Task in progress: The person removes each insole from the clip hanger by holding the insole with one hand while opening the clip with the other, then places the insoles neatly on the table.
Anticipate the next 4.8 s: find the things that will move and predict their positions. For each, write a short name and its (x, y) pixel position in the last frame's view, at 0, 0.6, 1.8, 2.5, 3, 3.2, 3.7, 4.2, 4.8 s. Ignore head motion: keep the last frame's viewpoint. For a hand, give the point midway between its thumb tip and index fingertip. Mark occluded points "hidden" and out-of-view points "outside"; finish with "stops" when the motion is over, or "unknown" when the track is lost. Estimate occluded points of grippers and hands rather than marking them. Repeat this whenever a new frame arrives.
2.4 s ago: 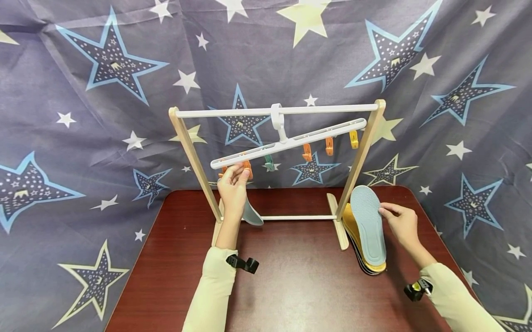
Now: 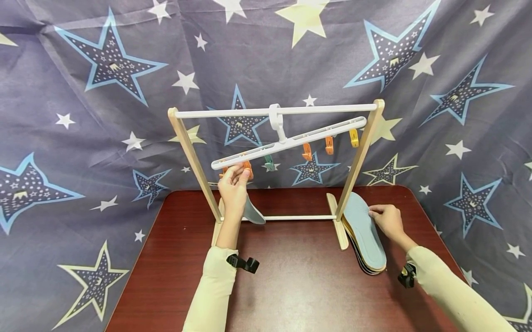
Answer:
right hand: (361, 209) (360, 211) (358, 215) (358, 217) (359, 220) stops

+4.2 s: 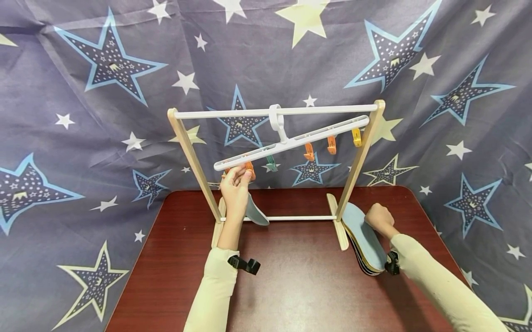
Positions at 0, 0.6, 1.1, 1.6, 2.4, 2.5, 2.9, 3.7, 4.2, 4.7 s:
white hanger with colored clips: (289, 144) (289, 144) (290, 143) (290, 143) (289, 143) (288, 143) (286, 143) (279, 144) stops
left hand: (242, 168) (242, 169) (242, 169) (243, 169) (242, 169) (242, 169) (240, 168) (234, 167) (229, 174) (191, 178)
right hand: (363, 219) (362, 220) (361, 221) (356, 225) (357, 226) (358, 225) (358, 225) (355, 214) (343, 199) (345, 187)

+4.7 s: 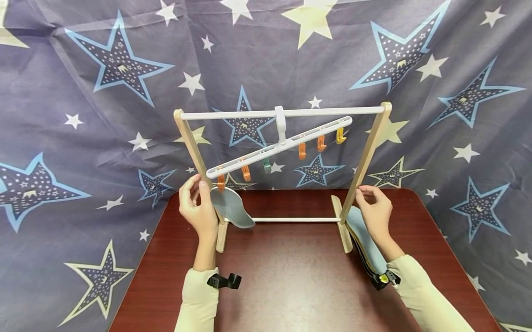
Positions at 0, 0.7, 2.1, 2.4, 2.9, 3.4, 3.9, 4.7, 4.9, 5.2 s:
light blue insole: (232, 207) (232, 207) (242, 211) (243, 212) (243, 214) (243, 217) (244, 219) stops
left hand: (196, 179) (216, 185) (216, 178) (217, 178) (215, 176) (216, 177) (219, 178) (222, 178) stops
right hand: (350, 189) (305, 188) (248, 207) (247, 208) (245, 210) (247, 212) (249, 214) stops

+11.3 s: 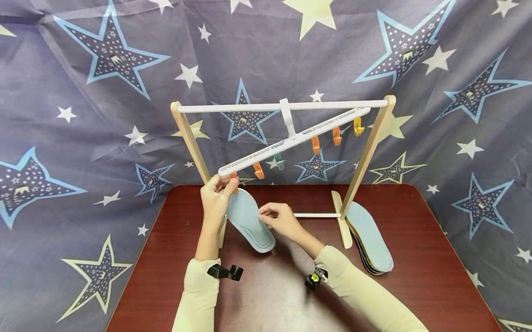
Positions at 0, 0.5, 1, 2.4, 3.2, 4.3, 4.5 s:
light blue insole: (249, 220) (250, 221) (251, 221) (256, 221) (257, 222) (265, 223) (267, 221)
right hand: (253, 215) (253, 215) (254, 215) (258, 216) (261, 216) (269, 217) (271, 216)

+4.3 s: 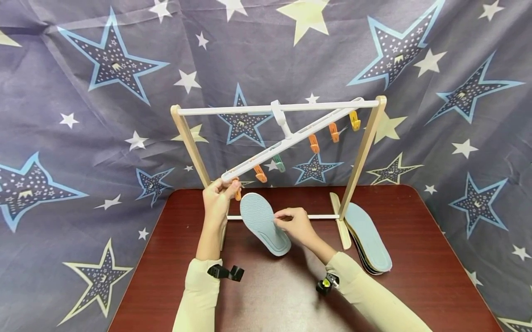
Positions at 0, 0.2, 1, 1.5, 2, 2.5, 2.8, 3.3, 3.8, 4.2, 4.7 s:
light blue insole: (263, 224) (265, 223) (276, 218) (283, 214) (296, 208) (314, 202) (327, 200) (352, 195) (368, 195) (375, 200) (373, 212)
white hanger with colored clips: (293, 140) (293, 140) (288, 140) (283, 141) stops
left hand: (233, 182) (233, 182) (230, 181) (224, 180) (218, 176) stops
right hand: (267, 219) (270, 218) (279, 215) (286, 211) (300, 205) (318, 201) (331, 200) (353, 197) (369, 198) (377, 203) (375, 209)

